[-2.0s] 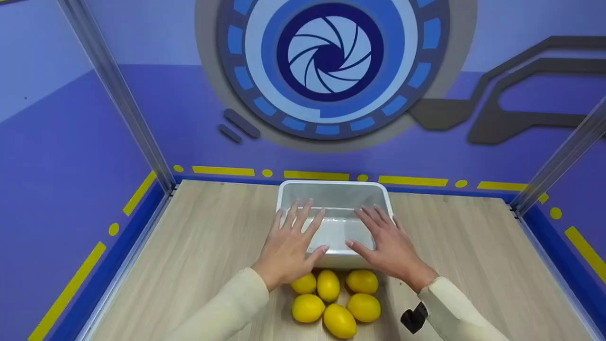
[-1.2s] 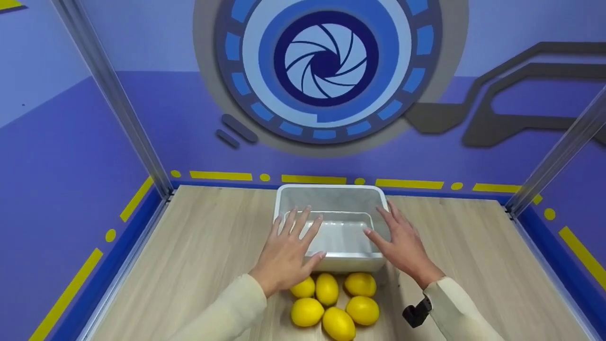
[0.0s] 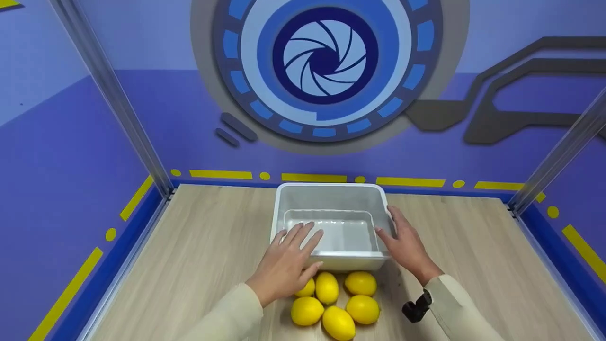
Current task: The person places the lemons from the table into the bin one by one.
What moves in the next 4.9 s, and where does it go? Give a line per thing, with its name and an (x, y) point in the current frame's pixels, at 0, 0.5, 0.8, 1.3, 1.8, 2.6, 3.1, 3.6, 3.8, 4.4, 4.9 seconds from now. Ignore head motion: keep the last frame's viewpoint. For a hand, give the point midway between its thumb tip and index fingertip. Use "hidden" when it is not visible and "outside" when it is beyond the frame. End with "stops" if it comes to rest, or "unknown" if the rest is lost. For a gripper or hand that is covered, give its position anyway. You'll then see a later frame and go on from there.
left hand: (326, 250) (327, 257) (325, 261) (325, 268) (325, 275) (321, 282) (320, 289) (318, 298) (316, 300) (315, 303) (314, 307)

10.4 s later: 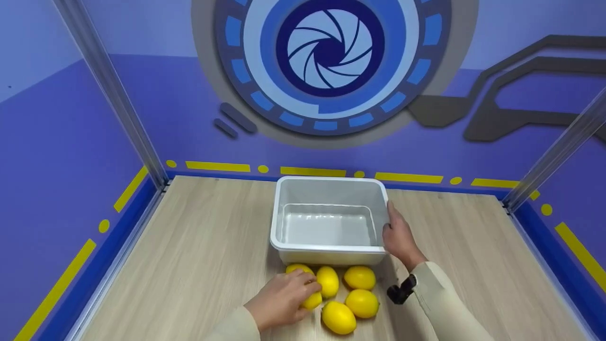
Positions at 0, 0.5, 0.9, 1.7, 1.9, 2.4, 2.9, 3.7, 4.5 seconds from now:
yellow lemon: (307, 296) (307, 293) (307, 290) (308, 285) (307, 285) (307, 284) (308, 282) (306, 277) (304, 257)
left hand: (320, 301) (318, 297) (317, 294) (317, 289) (317, 289) (316, 286) (317, 286) (317, 282) (314, 261)

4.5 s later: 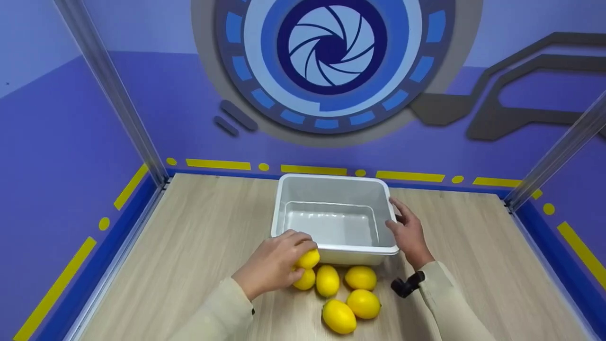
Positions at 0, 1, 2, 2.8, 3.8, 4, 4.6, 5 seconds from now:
yellow lemon: (305, 256) (306, 246) (305, 233) (304, 228) (309, 223) stops
left hand: (315, 260) (313, 249) (315, 239) (315, 235) (317, 232) (317, 232) (319, 236) (319, 236)

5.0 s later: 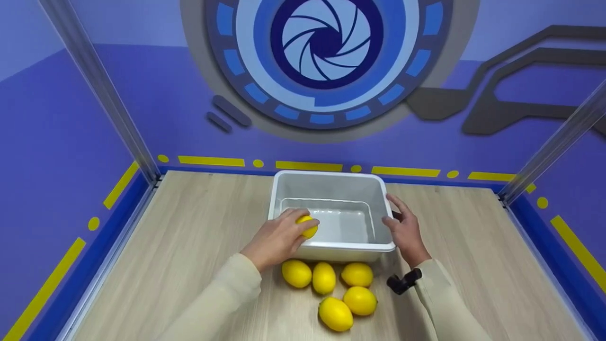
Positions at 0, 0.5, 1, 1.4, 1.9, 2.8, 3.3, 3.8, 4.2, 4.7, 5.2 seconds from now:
yellow lemon: (306, 226) (304, 228) (305, 225) (289, 233) stops
left hand: (316, 234) (315, 234) (308, 236) (311, 234) (313, 241) (315, 252) (316, 261) (314, 267) (312, 273) (312, 278) (309, 278)

